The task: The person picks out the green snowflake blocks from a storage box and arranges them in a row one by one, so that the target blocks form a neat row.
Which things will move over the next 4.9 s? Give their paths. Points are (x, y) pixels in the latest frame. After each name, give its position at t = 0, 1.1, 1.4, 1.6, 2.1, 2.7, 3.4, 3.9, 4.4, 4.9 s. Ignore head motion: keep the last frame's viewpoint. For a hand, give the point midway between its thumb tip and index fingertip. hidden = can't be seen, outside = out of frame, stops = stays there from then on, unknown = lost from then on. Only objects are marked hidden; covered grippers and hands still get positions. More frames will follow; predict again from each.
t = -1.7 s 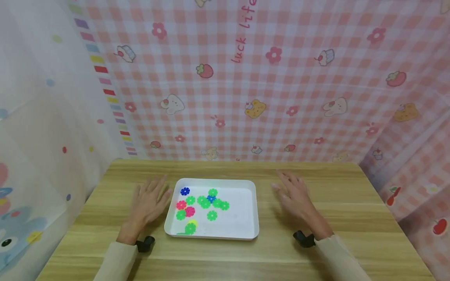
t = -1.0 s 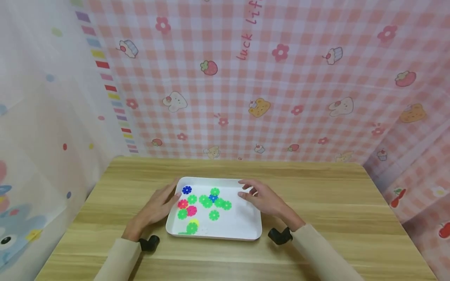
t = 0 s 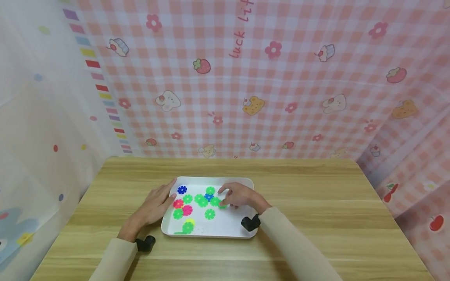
green snowflake block: (222, 205) (223, 204) (223, 203) (224, 202) (240, 188) (264, 188) (266, 195) stops
right hand: (218, 196) (221, 202) (222, 200) (223, 198) (238, 184) (262, 184) (264, 190) (264, 190) (261, 184) (232, 180)

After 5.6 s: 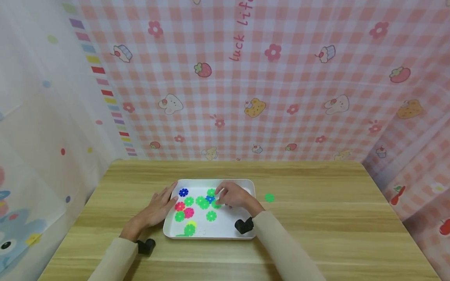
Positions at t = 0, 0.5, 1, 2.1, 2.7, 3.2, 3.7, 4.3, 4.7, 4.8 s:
green snowflake block: (216, 205) (215, 204) (216, 203) (217, 204) (241, 187) (271, 185) (281, 194) (277, 198) stops
right hand: (215, 196) (215, 198) (215, 200) (218, 199) (239, 182) (269, 180) (279, 190) (276, 193) stops

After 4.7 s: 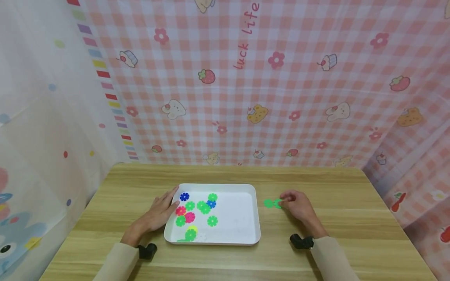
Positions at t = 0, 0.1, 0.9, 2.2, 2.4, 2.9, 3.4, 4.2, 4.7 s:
green snowflake block: (212, 221) (212, 221) (212, 221) (212, 221) (212, 221) (212, 221) (212, 222) (214, 218) (226, 205)
right hand: (276, 198) (276, 199) (274, 192) (220, 193) (215, 198) (211, 216) (212, 218) (213, 212) (224, 201)

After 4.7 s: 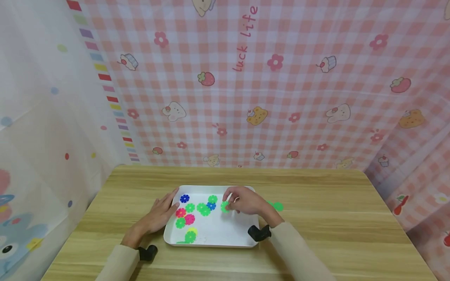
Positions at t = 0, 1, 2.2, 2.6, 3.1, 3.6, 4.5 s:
green snowflake block: (226, 207) (287, 199) (288, 206) stops
right hand: (223, 203) (283, 194) (285, 201) (276, 191) (241, 185) (219, 194) (212, 196)

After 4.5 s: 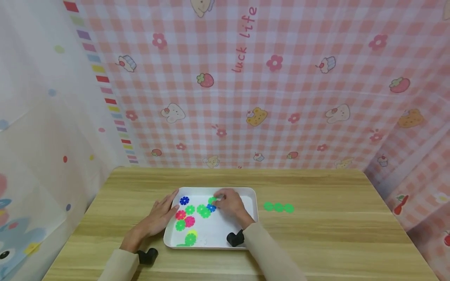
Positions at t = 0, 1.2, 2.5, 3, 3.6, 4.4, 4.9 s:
green snowflake block: (212, 201) (213, 205) (267, 192) (295, 199) (299, 205) stops
right hand: (212, 197) (215, 202) (265, 188) (292, 194) (296, 200) (296, 201) (291, 194)

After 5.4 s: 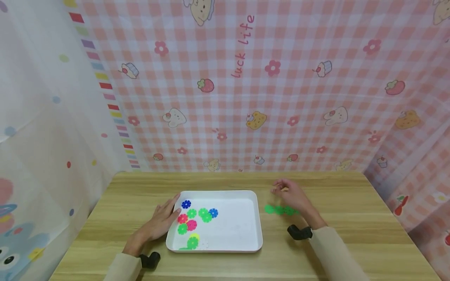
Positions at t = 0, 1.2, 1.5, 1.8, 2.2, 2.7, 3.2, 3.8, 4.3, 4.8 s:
green snowflake block: (207, 217) (207, 217) (207, 217) (206, 217) (206, 217) (207, 215) (210, 215) (216, 209) (230, 200) (255, 195)
right hand: (268, 186) (211, 204) (207, 209) (205, 212) (205, 213) (207, 213) (208, 211) (214, 205) (228, 196) (251, 191)

